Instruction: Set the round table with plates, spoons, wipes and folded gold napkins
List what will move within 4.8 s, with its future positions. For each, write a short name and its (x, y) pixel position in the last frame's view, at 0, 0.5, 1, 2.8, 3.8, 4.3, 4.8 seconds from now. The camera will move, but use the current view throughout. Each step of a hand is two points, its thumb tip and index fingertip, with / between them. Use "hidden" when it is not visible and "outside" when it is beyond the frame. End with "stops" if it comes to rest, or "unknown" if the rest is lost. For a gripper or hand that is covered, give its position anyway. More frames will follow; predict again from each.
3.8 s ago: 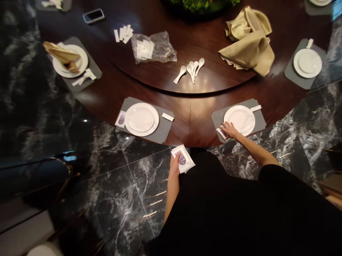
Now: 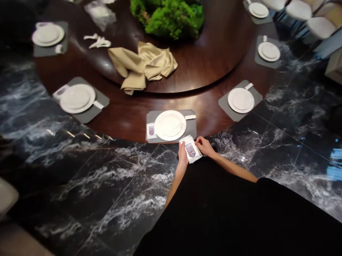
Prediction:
white wet wipe packet: (191, 149) (234, 134) (232, 112) (229, 112) stops
white wet wipe packet: hidden hidden hidden hidden (265, 66) (263, 66) (273, 54)
stack of wet wipe packets: (190, 150) (226, 138) hidden (285, 105) (308, 45) (301, 32) (276, 19)
left hand: (184, 140)/(184, 140) (222, 127)/(220, 130) unknown
right hand: (195, 143)/(196, 143) (232, 128)/(234, 129) (231, 113)/(228, 106) (286, 99)/(280, 100) (306, 38)/(304, 42) (298, 25)/(295, 31) (274, 14)/(273, 19)

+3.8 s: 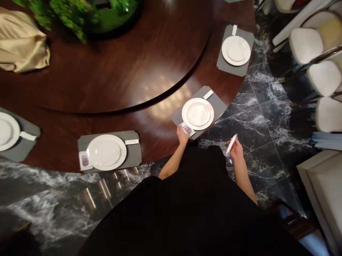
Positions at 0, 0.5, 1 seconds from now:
stack of wet wipe packets: (231, 145) (244, 121) (243, 79)
left hand: (188, 131)/(181, 125) (190, 132)/(184, 126) (203, 124)/(198, 121)
right hand: (235, 134)/(232, 138) (246, 109)/(244, 113) (240, 71)/(241, 76)

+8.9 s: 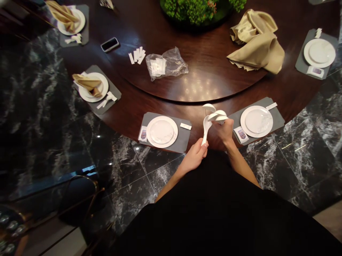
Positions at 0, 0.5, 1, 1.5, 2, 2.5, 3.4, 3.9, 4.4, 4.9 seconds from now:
bunch of white spoons: (217, 115) (224, 113) (223, 113) (232, 116) (231, 123) (231, 127) (231, 128) (229, 127) (230, 130) (248, 138)
white ceramic spoon: (206, 129) (206, 128) (205, 128) (181, 133) (183, 131) (183, 131) (183, 131) (183, 134) stops
white ceramic spoon: hidden hidden hidden (217, 130) (218, 138) (218, 142) (217, 141) (215, 141) (215, 143) (232, 149)
left hand: (209, 142)/(206, 148) (210, 142)/(207, 147) (207, 139)/(206, 145) (185, 143)/(185, 143) (181, 142)/(181, 140) (183, 136)/(182, 132) (186, 132)/(187, 127) (183, 142)/(182, 141) (182, 143)/(181, 142) (220, 150)/(222, 155)
right hand: (210, 118)/(216, 125) (211, 117)/(212, 120) (210, 117)/(211, 119) (221, 116)/(222, 119) (219, 125)/(222, 128) (220, 128)/(223, 131) (220, 128)/(223, 132) (218, 128)/(221, 131) (218, 130)/(221, 133) (238, 138)/(236, 139)

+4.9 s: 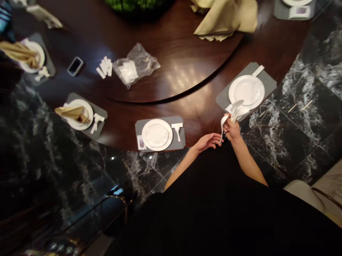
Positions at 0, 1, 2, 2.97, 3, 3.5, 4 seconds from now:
bunch of white spoons: (235, 111) outside outside outside outside outside outside
white ceramic spoon: (223, 128) (257, 83) (254, 83) stops
left hand: (214, 133)/(218, 137) (267, 85)/(265, 84) (268, 81)/(263, 84) (304, 19)/(300, 24) (315, 5)/(310, 11) outside outside
right hand: (224, 115)/(225, 117) outside/(338, 88) outside outside outside outside outside

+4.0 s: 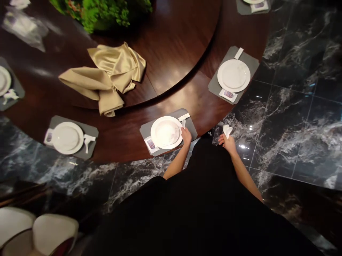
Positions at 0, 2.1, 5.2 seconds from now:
bunch of white spoons: (227, 132) hidden (287, 38)
left hand: (186, 128)/(187, 128) (192, 128)/(188, 127) (248, 57)/(247, 60)

